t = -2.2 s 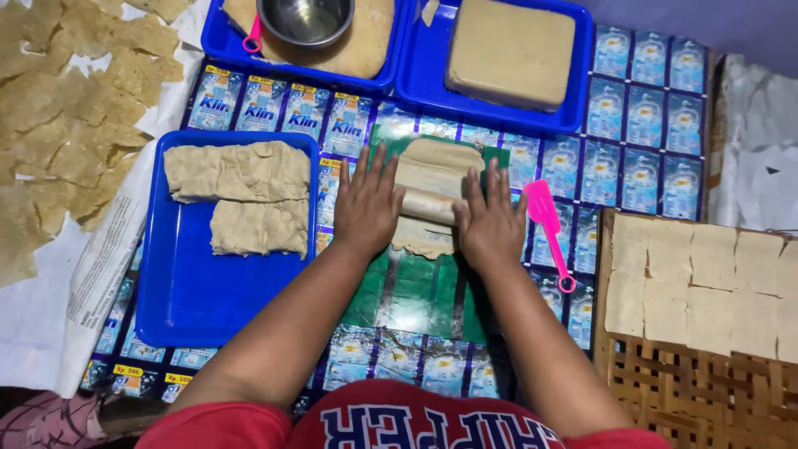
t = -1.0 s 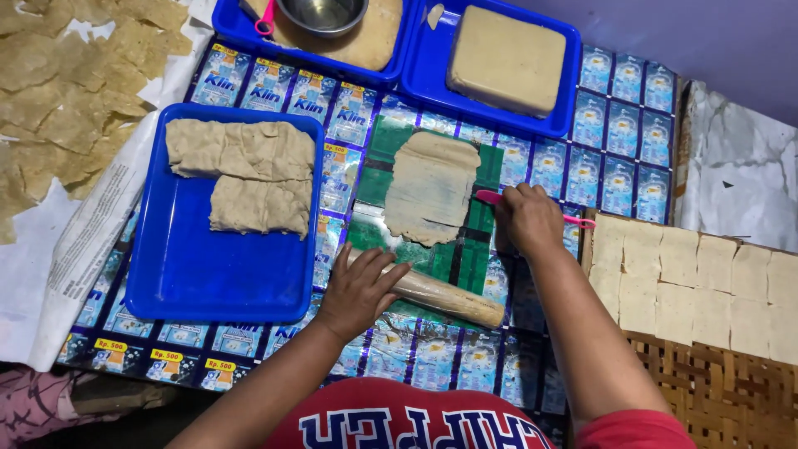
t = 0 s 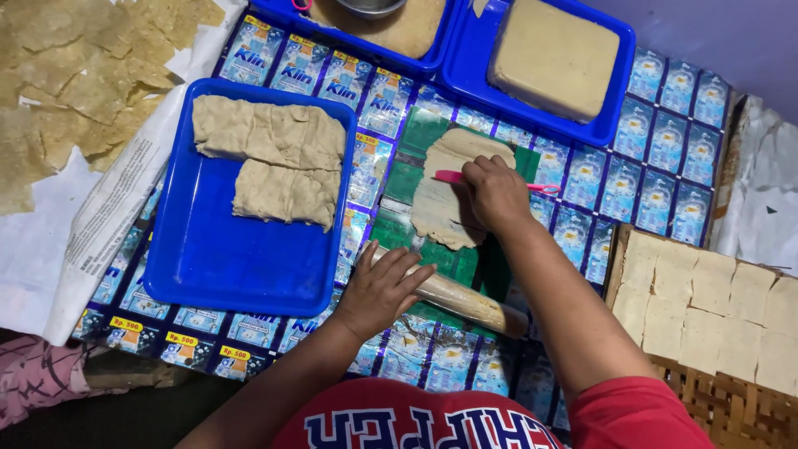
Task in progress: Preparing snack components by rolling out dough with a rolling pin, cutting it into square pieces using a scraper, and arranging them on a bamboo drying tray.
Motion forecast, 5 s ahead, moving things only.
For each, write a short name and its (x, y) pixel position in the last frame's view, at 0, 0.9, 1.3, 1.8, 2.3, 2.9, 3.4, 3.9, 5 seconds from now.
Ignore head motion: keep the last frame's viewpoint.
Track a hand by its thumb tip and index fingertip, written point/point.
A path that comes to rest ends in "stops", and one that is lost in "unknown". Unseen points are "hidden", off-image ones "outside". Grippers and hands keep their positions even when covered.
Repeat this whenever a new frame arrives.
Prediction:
wooden rolling pin: (448, 293) (400, 339) (399, 335) (396, 327) (407, 333) (411, 335) (407, 325) (412, 331) (411, 332)
pink plastic scraper: (493, 182) (420, 289) (419, 272) (428, 230) (500, 273) (479, 274) (496, 224) (557, 243) (505, 279)
left hand: (421, 294)/(435, 265) (404, 320)/(398, 302) (403, 318)/(398, 302) (397, 306)/(396, 296) (398, 304)/(399, 293) stops
right hand: (463, 181)/(470, 183) (424, 265)/(434, 260) (426, 244)/(435, 241) (436, 203)/(447, 204) (505, 244)/(515, 249) (483, 246)/(492, 246) (498, 198)/(509, 198) (530, 241)/(531, 234) (492, 264)/(497, 272)

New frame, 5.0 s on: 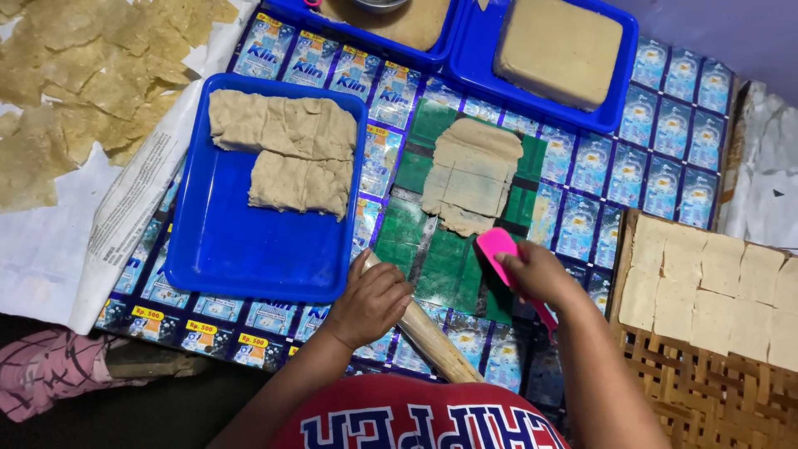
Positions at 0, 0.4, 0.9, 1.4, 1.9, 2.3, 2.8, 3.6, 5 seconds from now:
wooden rolling pin: (423, 329) (420, 328) (416, 326) (415, 326) (414, 326) (414, 325) (416, 323) (417, 324) (441, 306)
pink plastic scraper: (515, 274) (479, 258) (534, 158) (537, 251) (557, 183) (518, 247) (497, 244) (544, 214) (502, 231)
left hand: (411, 298)/(410, 287) (409, 298)/(408, 289) (411, 299)/(409, 289) (410, 298)/(409, 289) (410, 299)/(409, 289) (409, 299)/(408, 289) (410, 299)/(408, 288) (409, 298)/(408, 288) (477, 179)/(478, 187)
right hand: (501, 260)/(506, 268) (457, 237)/(473, 244) (537, 169)/(523, 150) (533, 249)/(521, 231) (561, 190)/(558, 175) (518, 260)/(522, 244) (496, 242)/(506, 241) (540, 225)/(548, 209) (505, 226)/(498, 233)

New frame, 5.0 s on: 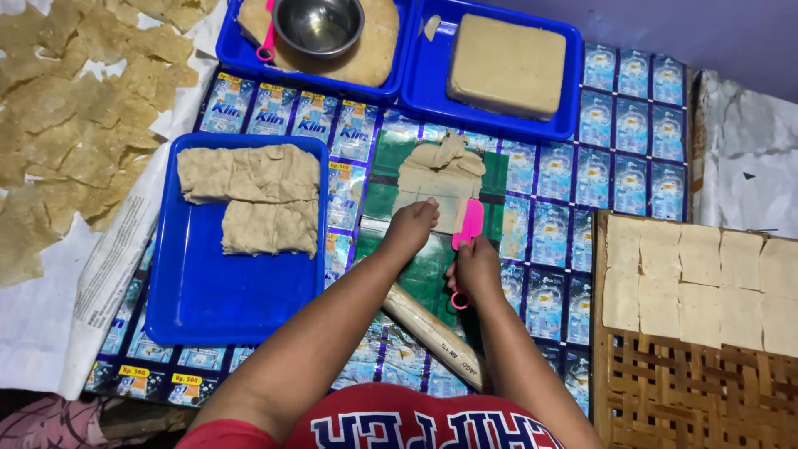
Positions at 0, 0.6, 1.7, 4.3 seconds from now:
pink plastic scraper: (465, 249) (476, 246) (508, 253) (508, 253)
square dough piece: (440, 213) (433, 217) (547, 312) outside
left hand: (434, 202)/(439, 210) (429, 202)/(424, 206) (528, 285)/(525, 273) outside
right hand: (465, 244)/(460, 252) (472, 266)/(483, 252) (606, 327)/(582, 314) outside

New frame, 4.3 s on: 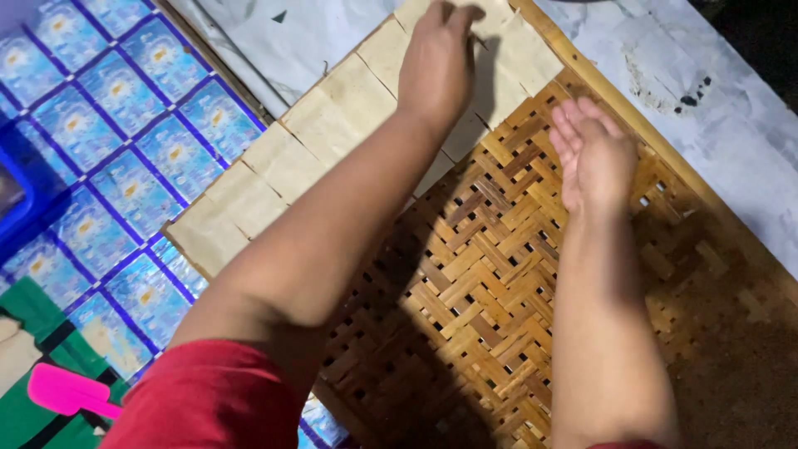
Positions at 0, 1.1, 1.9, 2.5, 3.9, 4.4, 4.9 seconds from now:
wooden rolling pin: hidden outside outside (146, 416) (79, 329) (82, 358) (78, 401)
pink plastic scraper: (102, 402) (177, 361) (108, 377) (231, 294) stops
flattened dough sheet: (12, 353) (12, 353) (89, 319) (132, 309) stops
left hand: (468, 53)/(475, 34) outside outside outside outside outside outside
right hand: (586, 116)/(585, 106) (157, 403)/(144, 382) (40, 439)/(24, 433) outside/(39, 418) outside/(34, 320) outside outside

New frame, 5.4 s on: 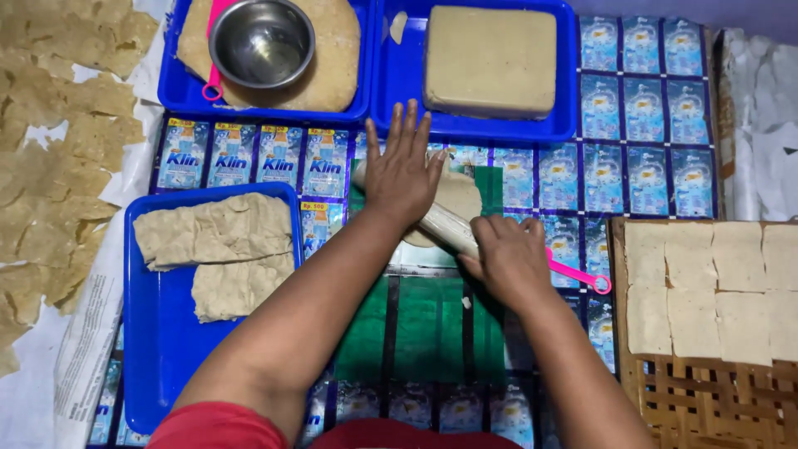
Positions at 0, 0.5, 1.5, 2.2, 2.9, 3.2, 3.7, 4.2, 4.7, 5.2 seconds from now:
wooden rolling pin: (439, 222) (427, 203) (426, 215) (424, 247) (427, 252) (426, 286) (426, 240) (419, 269) (419, 212) (422, 249)
left hand: (441, 152)/(427, 117) (394, 170)/(388, 131) (382, 200)/(376, 165) (382, 213)/(376, 174) (383, 212)/(372, 177) (388, 269)/(381, 233) (380, 192)/(366, 161) (387, 261)/(376, 226) (381, 157)/(362, 121) (398, 237)/(383, 199)
right hand: (462, 263)/(473, 229) (465, 172)/(466, 145) (467, 200)/(481, 168) (456, 205)/(470, 168) (462, 204)/(473, 172) (466, 258)/(474, 223) (458, 190)/(470, 162) (454, 248)/(472, 212) (444, 142)/(470, 104) (449, 221)/(458, 186)

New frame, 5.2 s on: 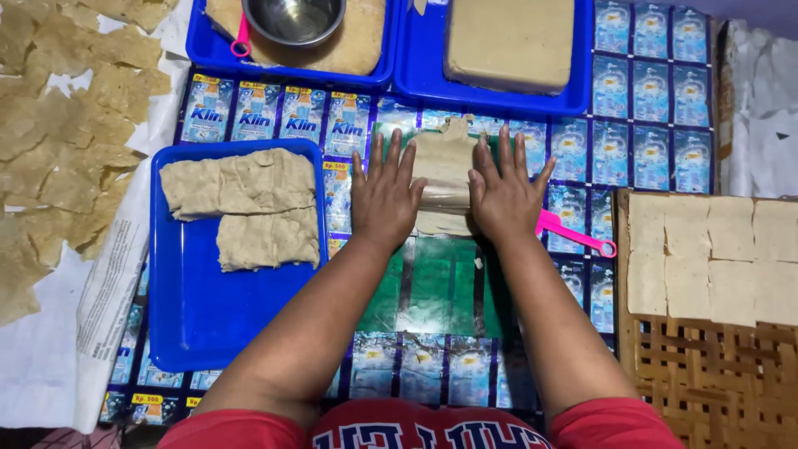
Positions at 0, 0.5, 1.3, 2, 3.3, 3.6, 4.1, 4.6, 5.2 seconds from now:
wooden rolling pin: (444, 196) (421, 208) (373, 209) (374, 201) (374, 190) stops
pink plastic scraper: (559, 229) (555, 237) (548, 242) (479, 291) (565, 225) (542, 230) (510, 226) (462, 222) (423, 284)
left hand: (424, 180)/(412, 144) (393, 256)/(372, 223) (384, 274)/(388, 255) (385, 266)/(381, 247) (378, 271)/(387, 248) stops
right hand: (471, 171)/(483, 139) (546, 249)/(550, 213) (545, 240)/(549, 235) (477, 276)/(489, 266) (546, 222)/(553, 225) (534, 235)/(534, 233) (497, 228)/(498, 228) (453, 229)/(454, 225) (421, 277)/(432, 269)

